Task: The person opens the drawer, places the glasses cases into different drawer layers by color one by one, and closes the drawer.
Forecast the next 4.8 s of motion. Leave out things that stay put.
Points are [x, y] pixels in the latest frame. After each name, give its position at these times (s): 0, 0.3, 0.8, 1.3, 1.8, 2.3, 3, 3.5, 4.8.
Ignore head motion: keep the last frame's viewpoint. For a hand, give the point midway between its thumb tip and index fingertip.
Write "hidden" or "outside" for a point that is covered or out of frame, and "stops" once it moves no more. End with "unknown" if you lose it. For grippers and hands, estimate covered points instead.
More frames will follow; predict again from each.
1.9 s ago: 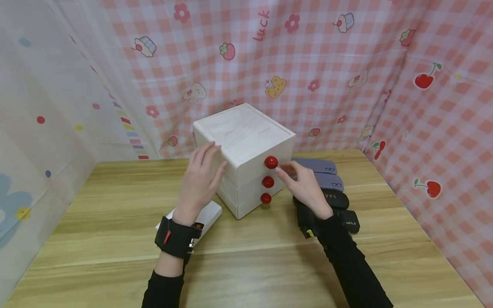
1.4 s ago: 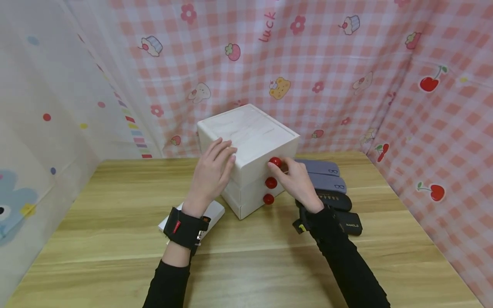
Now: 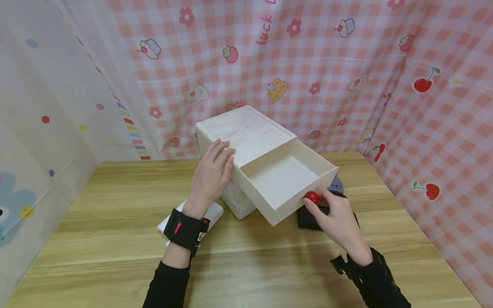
black rectangular glasses case: [314, 220] [314, 220] [314, 220] [314, 220] [324, 219] [325, 223] [350, 177] [337, 139] [272, 177]
right hand: [302, 197] [305, 202] [307, 209] [317, 215] [320, 217] [322, 219] [349, 180] [337, 143] [275, 174]

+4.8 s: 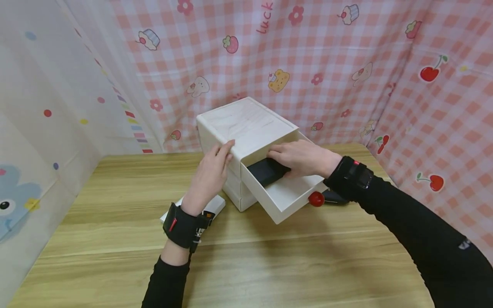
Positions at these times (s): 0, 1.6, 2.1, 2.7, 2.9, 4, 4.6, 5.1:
black rectangular glasses case: [273, 169] [271, 157] stops
black oval glasses case: [331, 197] [331, 197] [325, 195] [329, 193] [335, 185] [326, 139] [289, 171] [284, 178]

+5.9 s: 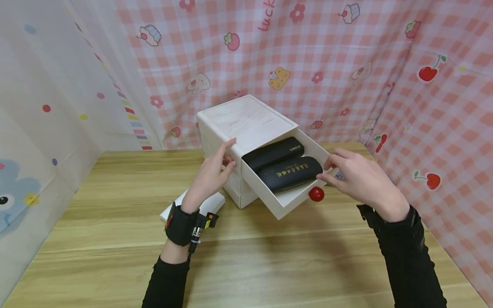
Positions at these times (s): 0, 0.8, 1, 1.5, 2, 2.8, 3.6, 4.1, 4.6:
white drawer with red knob: [292, 179] [292, 178] [289, 174] [278, 161] [269, 152] stops
right hand: [318, 173] [311, 193] [308, 184] [287, 166] [272, 156] [267, 172] [268, 171] [269, 171] [273, 174]

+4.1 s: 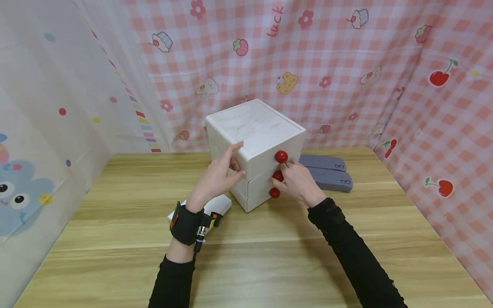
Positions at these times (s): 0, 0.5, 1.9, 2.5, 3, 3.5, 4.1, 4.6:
white drawer with red knob: [272, 177] [277, 178] [287, 187] [291, 192] stops
right hand: [276, 174] [280, 178] [296, 197] [302, 208] [306, 214] [312, 216] [327, 190] [319, 179]

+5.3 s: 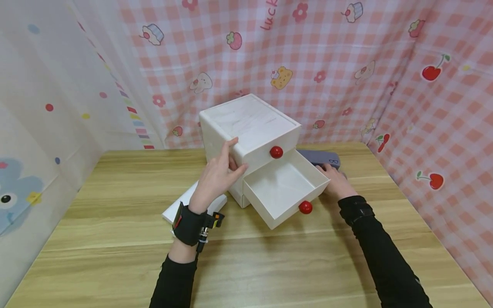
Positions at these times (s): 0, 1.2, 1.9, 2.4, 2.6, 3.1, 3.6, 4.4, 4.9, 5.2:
gray glasses case: [321, 170] [321, 159] [325, 144] [310, 159] [301, 166] [282, 175] [275, 178] [271, 175] [270, 170] [269, 168]
right hand: [309, 173] [322, 160] [325, 146] [311, 158] [301, 166] [284, 175] [281, 180] [279, 183] [272, 182] [274, 174]

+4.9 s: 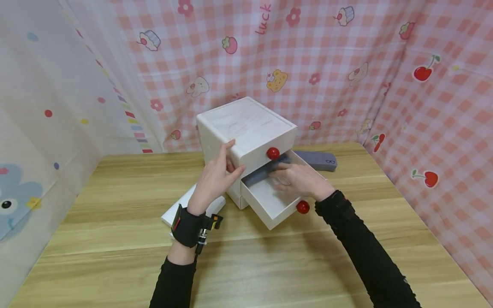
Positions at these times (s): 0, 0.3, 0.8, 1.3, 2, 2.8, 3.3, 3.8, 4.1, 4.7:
gray glasses case: [316, 161] [316, 161] [316, 161] [316, 161] [313, 158] [308, 159] [310, 162] [317, 169] [321, 172] [324, 162]
right hand: [269, 182] [271, 175] [294, 157] [308, 153] [305, 161] [308, 159] [310, 166] [313, 171] [316, 175] [330, 163]

